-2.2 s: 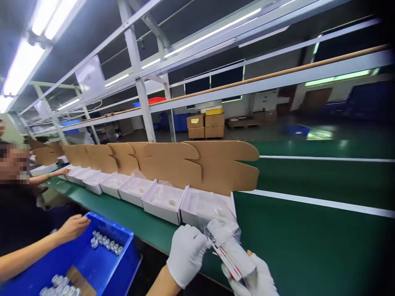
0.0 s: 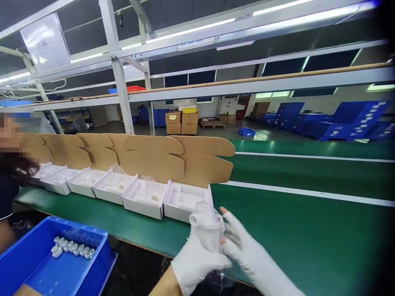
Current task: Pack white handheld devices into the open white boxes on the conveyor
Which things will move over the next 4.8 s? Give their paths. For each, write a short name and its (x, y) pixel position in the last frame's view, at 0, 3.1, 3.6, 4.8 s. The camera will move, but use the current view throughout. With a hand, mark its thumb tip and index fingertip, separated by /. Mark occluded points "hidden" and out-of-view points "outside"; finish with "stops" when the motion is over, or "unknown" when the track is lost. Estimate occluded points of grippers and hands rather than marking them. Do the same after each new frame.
white handheld device with red pads: (207, 228) (319, 164) stops
white handheld device with red pads: hidden hidden outside (274, 269)

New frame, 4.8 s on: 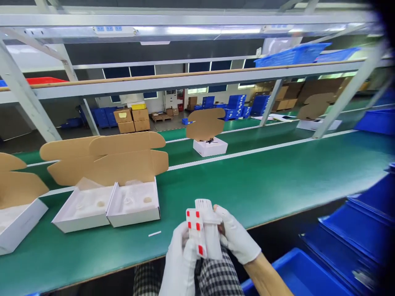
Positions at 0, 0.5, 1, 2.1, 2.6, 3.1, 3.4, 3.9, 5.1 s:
white handheld device with red pads: (205, 229) (203, 236) (182, 224) (179, 231) (167, 226) (158, 233) (158, 237) (157, 225) (155, 216)
clear plastic bag: (133, 192) (133, 192) (133, 192) (133, 192) (132, 194) (139, 201) (141, 207) (142, 209) (153, 209)
left hand: (190, 235)/(192, 222) (180, 244)/(187, 228) (171, 215)/(176, 209) (160, 219)/(168, 209) (129, 193)/(127, 198) (141, 201)/(140, 206) (144, 215)/(149, 220) (145, 215)/(147, 219) (164, 257)/(166, 261)
right hand: (210, 205)/(216, 220) (199, 204)/(200, 220) (180, 194)/(193, 212) (182, 227)/(169, 226) (162, 237)/(173, 216) (160, 246)/(161, 230) (154, 247)/(162, 245) (161, 230)/(162, 219) (161, 214)/(161, 203)

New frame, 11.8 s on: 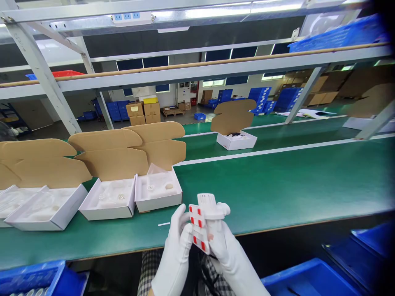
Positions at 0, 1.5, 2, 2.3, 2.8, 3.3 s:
white handheld device with red pads: (207, 222) (182, 206) (180, 210) (179, 206) (176, 212) hidden
clear plastic bag: (156, 177) (156, 174) (160, 189) (157, 191) (164, 193) (177, 197)
left hand: (190, 221)/(184, 205) (152, 171)/(149, 171) (163, 193)/(167, 195) (162, 205)/(170, 204) (158, 217)/(164, 212) (168, 222)/(172, 229)
right hand: (205, 228)/(196, 221) (185, 215)/(182, 201) (183, 218)/(182, 206) (180, 215)/(182, 203) (184, 205)/(172, 217) unknown

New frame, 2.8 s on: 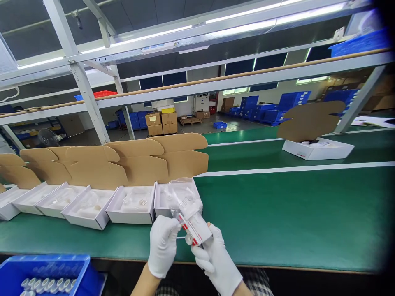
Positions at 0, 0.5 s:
clear plastic bag: (184, 204) (197, 210)
left hand: (176, 227)/(183, 224) (187, 235)/(192, 243)

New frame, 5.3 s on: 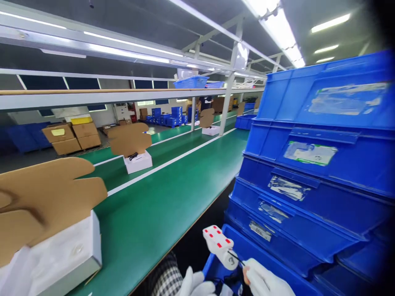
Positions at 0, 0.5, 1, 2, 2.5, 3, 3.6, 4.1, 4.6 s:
white handheld device with red pads: hidden outside outside (86, 292) outside outside (85, 281) (66, 292) (70, 276)
clear plastic bag: hidden hidden hidden (13, 284) (13, 284) (13, 284) (46, 261) (22, 274) (23, 280)

